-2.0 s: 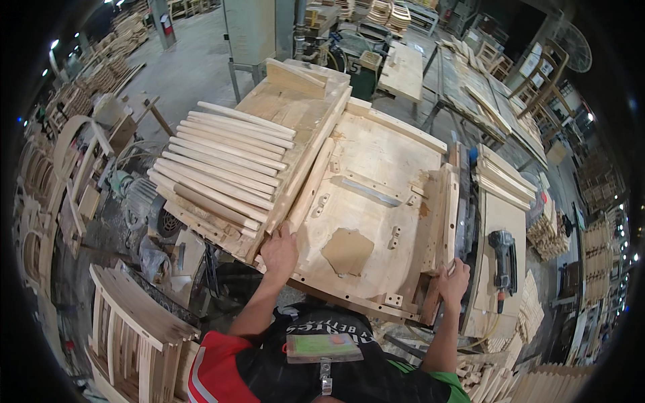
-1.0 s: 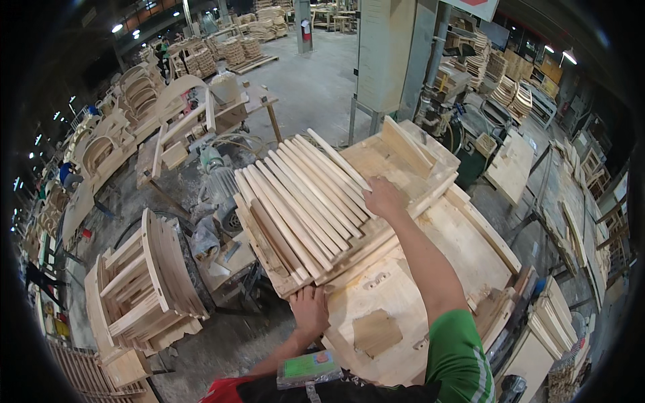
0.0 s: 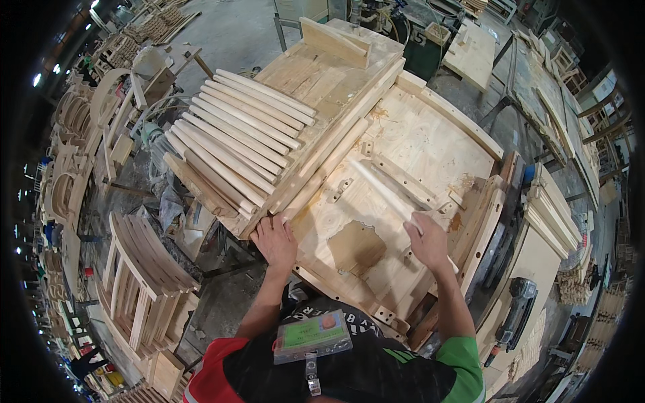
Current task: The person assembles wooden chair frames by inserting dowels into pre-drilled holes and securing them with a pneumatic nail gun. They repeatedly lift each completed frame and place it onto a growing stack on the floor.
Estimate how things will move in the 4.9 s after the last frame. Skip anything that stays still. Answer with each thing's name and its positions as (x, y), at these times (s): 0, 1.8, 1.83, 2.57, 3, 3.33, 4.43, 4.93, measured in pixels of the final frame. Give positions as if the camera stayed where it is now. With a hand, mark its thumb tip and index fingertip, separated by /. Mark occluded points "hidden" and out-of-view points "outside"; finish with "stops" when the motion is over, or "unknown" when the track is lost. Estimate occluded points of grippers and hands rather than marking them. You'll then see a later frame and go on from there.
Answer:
round wooden dowel: (398, 207) (391, 225) (391, 225) (391, 225) (391, 225) (382, 219) stops
flat wooden slat: (547, 235) (552, 241) (552, 242) (407, 213) (420, 175) (420, 172) (413, 178) (413, 178)
curved wooden side rail: (482, 240) (482, 240) (482, 240) (482, 240) (482, 240) (482, 240) (482, 240) (486, 255)
left hand: (287, 223)/(280, 214) (304, 219)/(297, 206) (308, 218)/(302, 206) (405, 214)/(413, 210) (359, 167)/(359, 168) (395, 205)/(389, 206) (385, 199)/(378, 200) (423, 235)/(421, 227)
right hand: (408, 222)/(411, 216) (537, 221)/(530, 217) (537, 224)/(531, 220) (438, 229)/(443, 208) (437, 211)/(445, 186) (416, 180)/(421, 159) (444, 226)/(458, 217) (440, 298)/(437, 303)

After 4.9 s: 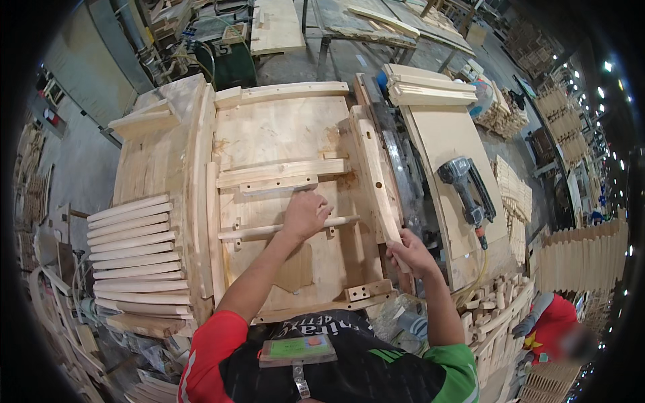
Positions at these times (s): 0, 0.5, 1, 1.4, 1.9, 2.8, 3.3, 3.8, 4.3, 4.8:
curved wooden side rail: (381, 186) (365, 198) (362, 210) (362, 210) (363, 209) (357, 219) stops
pneumatic nail gun: (466, 189) (466, 189) (466, 189) (466, 189) (466, 189) (466, 189) (466, 189) (467, 184) (387, 242) (366, 255)
left hand: (330, 209)/(324, 203) (347, 229)/(342, 218) (345, 226)/(342, 218) (346, 227)/(342, 220) (336, 180)/(326, 157) (318, 189)/(302, 159) (303, 191)/(285, 164) (303, 190)/(286, 163) (344, 237)/(353, 241) (321, 247)/(334, 247)
right hand: (389, 241)/(393, 246) (369, 259)/(380, 258) (367, 268)/(377, 267) (367, 271)/(378, 267) (368, 273)/(378, 267) (372, 269)/(381, 253) (435, 228)/(448, 209) (459, 191)/(473, 174) (378, 265)/(384, 233) (347, 270)/(364, 251)

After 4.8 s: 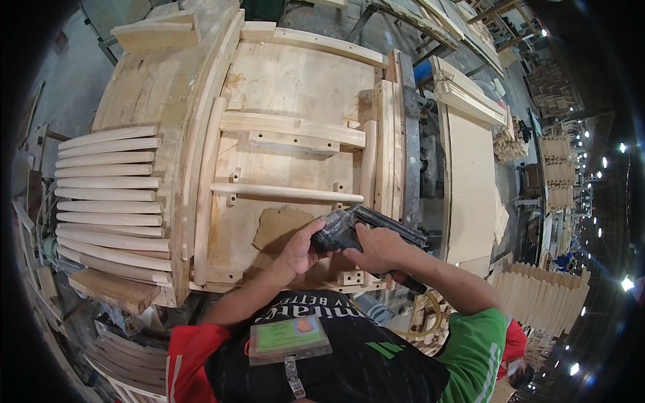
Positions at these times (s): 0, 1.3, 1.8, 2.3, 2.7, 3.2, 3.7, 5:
round wooden dowel: (287, 192) (287, 192) (287, 192) (287, 192) (287, 192) (289, 186) (341, 206) hidden
flat wooden slat: (293, 127) (293, 127) (293, 127) (293, 127) (293, 127) (296, 128) (382, 70) hidden
curved wooden side rail: (368, 186) (368, 186) (368, 186) (368, 186) (368, 186) (372, 178) (493, 193) (101, 372)
pneumatic nail gun: (368, 240) (254, 190) (259, 191) (422, 184) (473, 185) (476, 205) stops
left hand: (322, 221)/(334, 223) (224, 216)/(244, 212) (230, 216)/(251, 214) (236, 232)/(222, 220) (231, 234)/(223, 215) (229, 219)/(225, 195) (250, 248)/(206, 212) unknown
right hand: (347, 253)/(365, 235) (267, 230)/(253, 197) (268, 233)/(254, 199) (421, 204)/(434, 189) (468, 194)/(480, 192) (362, 223)/(369, 215) (439, 251)/(456, 222) (141, 369)/(139, 359)

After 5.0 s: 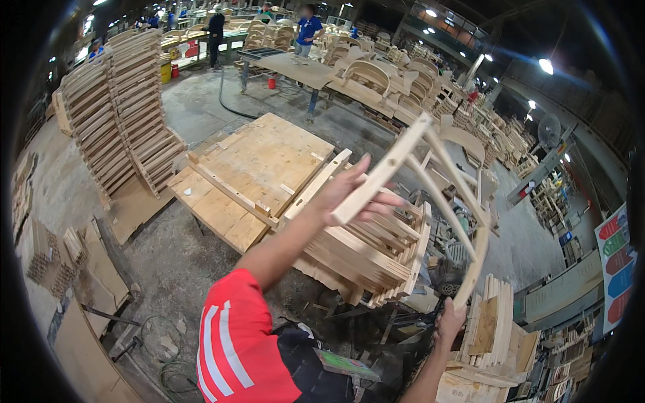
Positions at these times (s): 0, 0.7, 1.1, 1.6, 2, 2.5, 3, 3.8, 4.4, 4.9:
round wooden dowel: (443, 205) (394, 203) (397, 201) (409, 212) hidden hidden hidden (483, 289) stops
flat wooden slat: (459, 178) (404, 181) (406, 179) (424, 190) hidden hidden hidden (458, 234) stops
curved wooden side rail: (385, 169) (347, 168) (351, 166) (351, 165) hidden hidden hidden hidden hidden hidden
curved wooden side rail: (474, 267) (441, 237) (441, 233) (446, 255) (450, 273) stops
curved wooden side rail: hidden hidden hidden hidden hidden hidden hidden outside (472, 393) (469, 388)
left hand: (361, 154)/(394, 186) (321, 202)/(323, 187) (317, 197)/(322, 189) (318, 184)/(313, 164) (442, 245)/(441, 233) outside outside outside (445, 388)/(454, 379) (441, 380)/(444, 372)
right hand: (448, 300)/(450, 305) (423, 276)/(431, 275) (421, 271)/(425, 271) (421, 282)/(428, 280) (411, 380)/(415, 379) unknown

